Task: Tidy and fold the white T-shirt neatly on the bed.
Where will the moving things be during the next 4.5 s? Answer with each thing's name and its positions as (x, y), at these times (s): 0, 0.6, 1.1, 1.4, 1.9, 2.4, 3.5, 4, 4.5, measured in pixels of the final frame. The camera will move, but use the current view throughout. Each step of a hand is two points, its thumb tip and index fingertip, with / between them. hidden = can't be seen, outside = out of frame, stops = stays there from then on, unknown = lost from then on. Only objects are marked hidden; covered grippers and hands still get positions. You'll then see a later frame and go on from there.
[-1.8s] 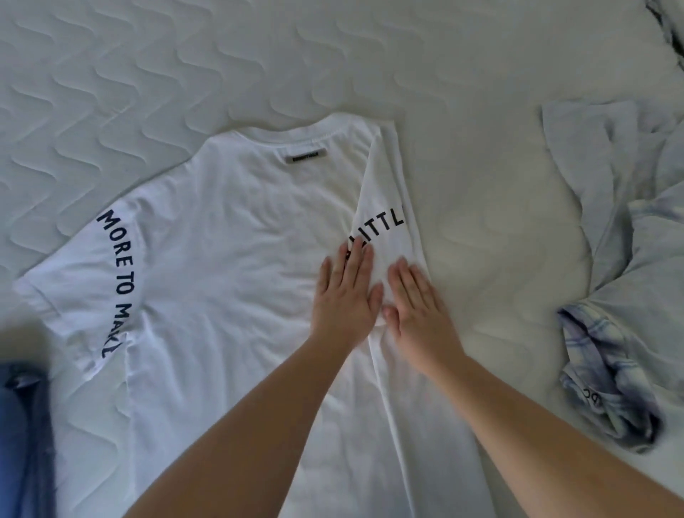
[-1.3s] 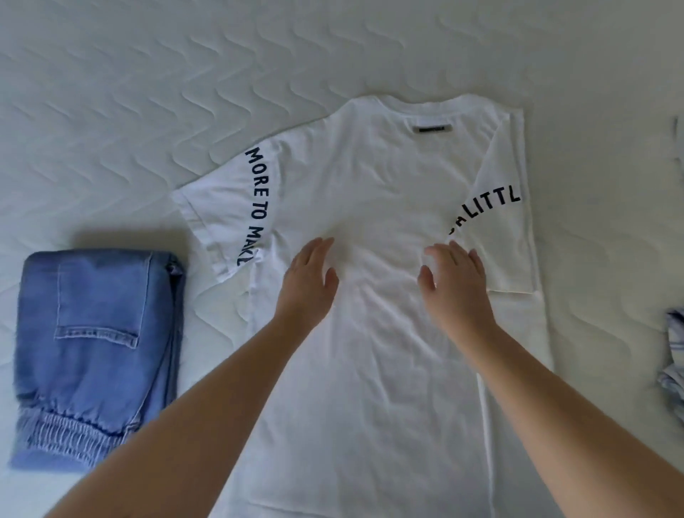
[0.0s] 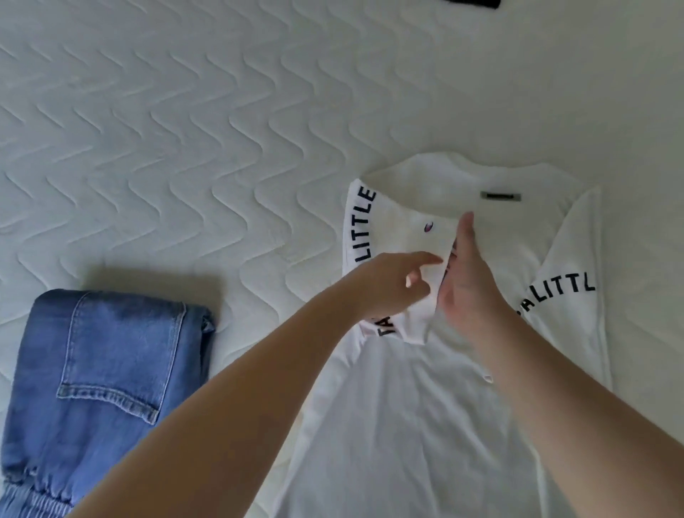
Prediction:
white T-shirt with black lettering: (449, 379) (458, 363) (467, 368) (467, 367) (478, 367) (486, 368) (497, 386) (504, 410) (504, 401)
left hand: (417, 280)/(441, 260) (364, 186)/(380, 183) (396, 171)/(372, 167) (419, 168)/(414, 175) (394, 156)/(401, 168) (403, 165)/(416, 172) (376, 383)/(371, 399) (382, 499)/(368, 476) outside
right hand: (457, 213)/(426, 232) (442, 250)/(443, 265) (488, 281)/(483, 299) (481, 283)/(482, 301) (520, 303)/(511, 304) (544, 291)/(544, 295) (400, 414)/(412, 402) outside outside

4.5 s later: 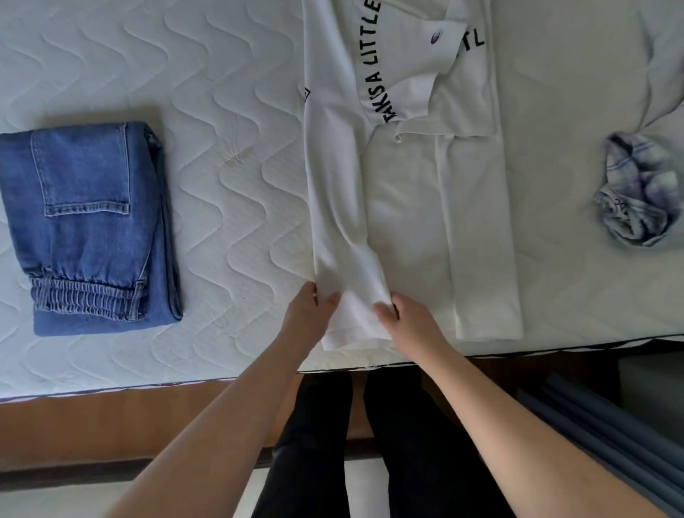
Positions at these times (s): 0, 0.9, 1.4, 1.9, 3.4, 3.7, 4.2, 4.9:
white T-shirt with black lettering: (408, 150) (411, 147) (407, 145) (408, 127) (404, 138) (404, 141) (404, 140) (401, 148)
left hand: (336, 290)/(326, 290) (317, 215)/(314, 212) (317, 103)/(311, 104) (313, 60)/(319, 56) (324, 122)/(310, 122) (332, 146)/(318, 146) (331, 218)/(329, 225) (329, 288)/(336, 288)
right hand: (378, 305)/(386, 317) (395, 201)/(398, 198) (366, 97)/(362, 90) outside (373, 27)/(386, 8) (400, 21)/(416, 9) (422, 49)/(423, 46) (365, 318)/(356, 320)

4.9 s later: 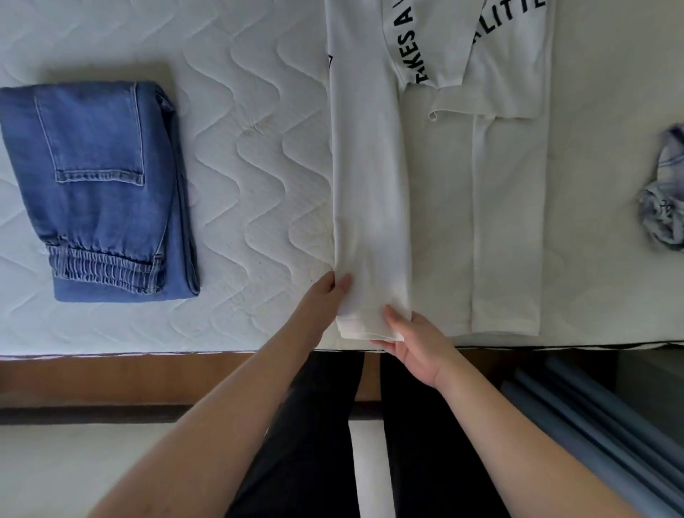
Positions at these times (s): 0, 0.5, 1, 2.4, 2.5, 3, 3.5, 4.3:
white T-shirt with black lettering: (438, 128) (440, 127) (442, 130) (439, 126) (436, 125) (436, 119) (438, 120) (438, 105)
left hand: (348, 273)/(355, 273) (345, 292)/(352, 292) (343, 309)/(350, 306) (314, 317)/(320, 297) (324, 280)/(326, 264) (349, 143)/(338, 153) (323, 105)/(323, 110) outside
right hand: (383, 306)/(373, 306) (388, 300)/(387, 314) (399, 314)/(392, 320) (408, 273)/(414, 275) (399, 246)/(406, 242) (383, 120)/(384, 137) (409, 73)/(420, 92) outside

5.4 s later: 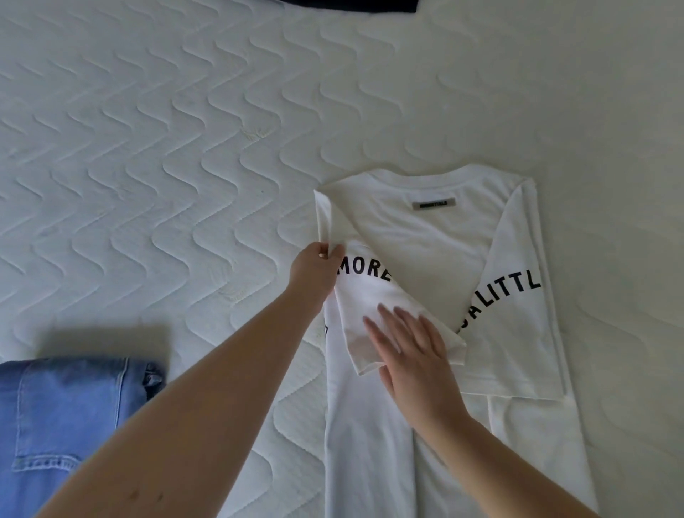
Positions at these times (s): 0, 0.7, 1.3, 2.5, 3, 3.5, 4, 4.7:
white T-shirt with black lettering: (449, 379) (444, 397) (441, 396) (442, 373) (441, 389) (444, 390) (450, 390) (455, 425)
left hand: (341, 244)/(339, 254) (350, 311)/(344, 300) (345, 231)/(326, 230) (327, 191)/(317, 177) (434, 352)/(425, 312) (443, 512)/(448, 463) outside outside
right hand: (386, 368)/(370, 318) (452, 354)/(449, 340) (432, 360)/(426, 322) (378, 317)/(389, 283) (460, 348)/(469, 312) (488, 510)/(494, 457) outside outside

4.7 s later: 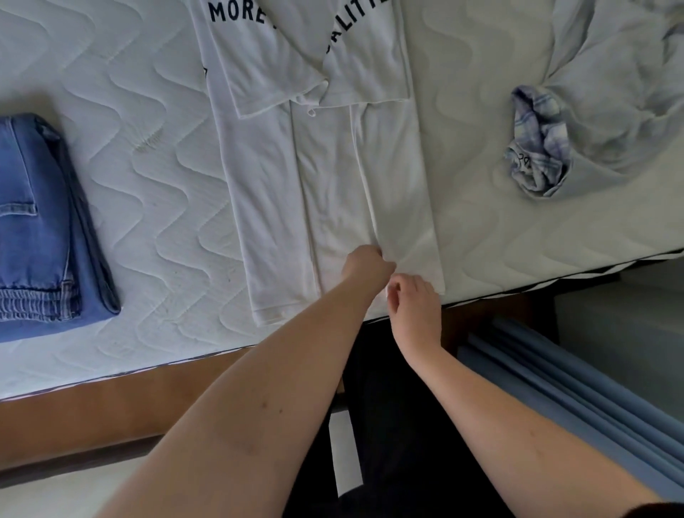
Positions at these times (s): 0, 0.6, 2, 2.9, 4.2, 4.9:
white T-shirt with black lettering: (318, 123) (323, 124) (310, 157) (332, 303) (316, 130) (316, 132)
left hand: (392, 261)/(385, 267) (372, 288)/(371, 301) (243, 376)/(247, 332) (239, 498)/(252, 454) (192, 84)/(218, 74) (209, 48)/(219, 34)
right hand: (393, 291)/(394, 285) (417, 281)/(427, 288) (455, 338)/(430, 315) (505, 428)/(491, 415) (411, 63)/(395, 62) (385, 25)/(381, 21)

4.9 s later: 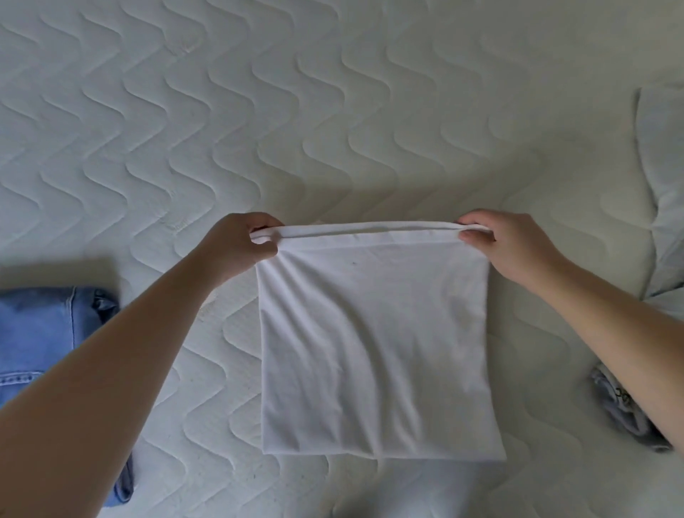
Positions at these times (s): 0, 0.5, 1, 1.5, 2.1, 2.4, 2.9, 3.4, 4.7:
white T-shirt with black lettering: (376, 342) (375, 340) (383, 312) (394, 1) (384, 247) (384, 247) (382, 246) (383, 244) hidden
left hand: (275, 247)/(288, 235) (296, 260)/(284, 231) (269, 238)/(264, 231) (131, 61)/(148, 24) (313, 380)/(309, 347) (289, 320)/(279, 321) (289, 336)/(281, 336) (302, 329)/(290, 327) unknown
right hand: (463, 234)/(457, 224) (446, 262)/(456, 230) (492, 237)/(503, 224) (663, 56)/(641, 16) (514, 365)/(495, 334) (495, 307)/(500, 303) (498, 313)/(498, 317) (477, 304)/(485, 315) unknown

